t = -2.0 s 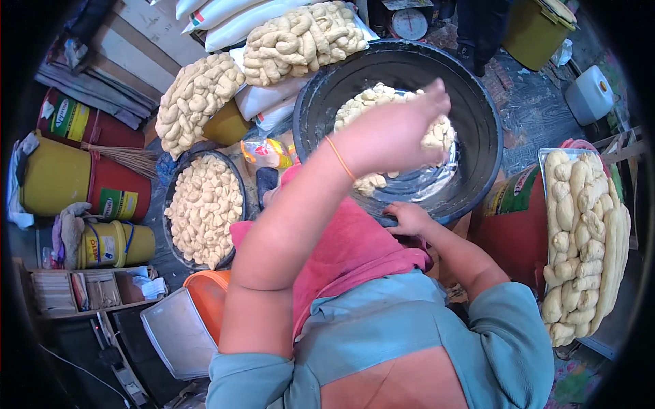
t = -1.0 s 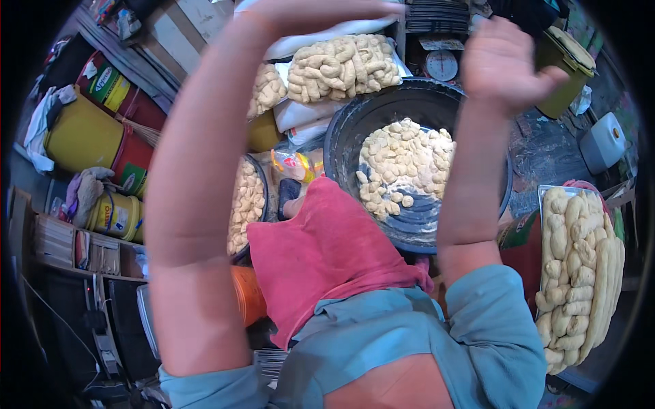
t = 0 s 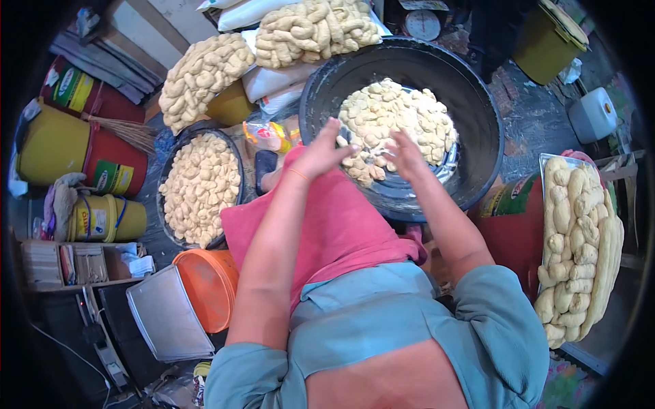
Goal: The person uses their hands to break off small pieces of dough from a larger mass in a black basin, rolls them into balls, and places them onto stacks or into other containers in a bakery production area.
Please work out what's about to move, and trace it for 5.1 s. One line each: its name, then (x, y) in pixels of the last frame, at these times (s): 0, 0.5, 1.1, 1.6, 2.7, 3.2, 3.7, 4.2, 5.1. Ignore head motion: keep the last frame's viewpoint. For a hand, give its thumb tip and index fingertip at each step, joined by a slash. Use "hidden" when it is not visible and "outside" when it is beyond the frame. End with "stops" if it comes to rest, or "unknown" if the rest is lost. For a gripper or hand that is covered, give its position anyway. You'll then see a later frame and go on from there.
left hand: (354, 146)/(334, 120) (385, 168)/(371, 151) (370, 102)/(357, 91) (333, 63)/(313, 52) (394, 161)/(387, 148) (400, 159)/(394, 150) (402, 158)/(396, 148) (402, 158)/(397, 147) (407, 155)/(401, 148)
right hand: (393, 133)/(398, 130) (407, 166)/(411, 162) (390, 196)/(394, 187) (386, 194)/(389, 184) (422, 135)/(432, 131) (422, 134)/(429, 129) (433, 136)/(437, 135) (428, 148)/(434, 137) (419, 141)/(427, 139)

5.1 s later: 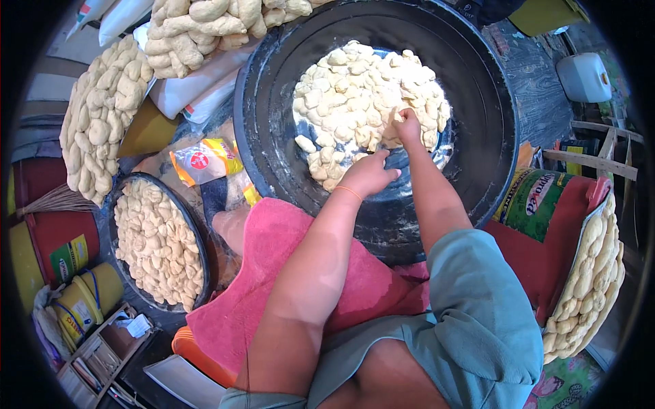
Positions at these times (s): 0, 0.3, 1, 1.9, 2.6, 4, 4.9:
clump of pale dough pieces: (390, 125) (379, 129) (386, 151) hidden hidden hidden hidden
handful of floured dough pieces: hidden hidden hidden hidden (397, 128) (385, 131) (356, 154)
left hand: (399, 173)/(385, 154) (386, 148)/(361, 126) (377, 125)/(375, 123) (383, 139)/(364, 132) (377, 137)/(365, 132) (373, 132)/(363, 130) (349, 122)/(352, 127)
right hand: (395, 120)/(404, 115) (385, 144)/(383, 114) (399, 133)/(392, 131) (389, 110)/(402, 99) (416, 121)/(415, 120) (396, 117)/(401, 113) (363, 155)/(357, 137)

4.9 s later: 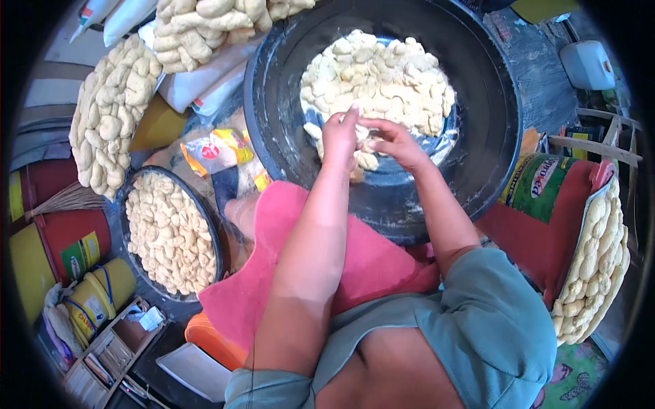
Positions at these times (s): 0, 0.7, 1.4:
handful of floured dough pieces: (364, 138) (368, 116) (382, 123)
left hand: (357, 107)/(360, 112) (369, 110)/(349, 97) (377, 106)/(372, 101)
right hand: (371, 139)/(365, 121) (377, 108)/(368, 98) (370, 129)/(372, 101)

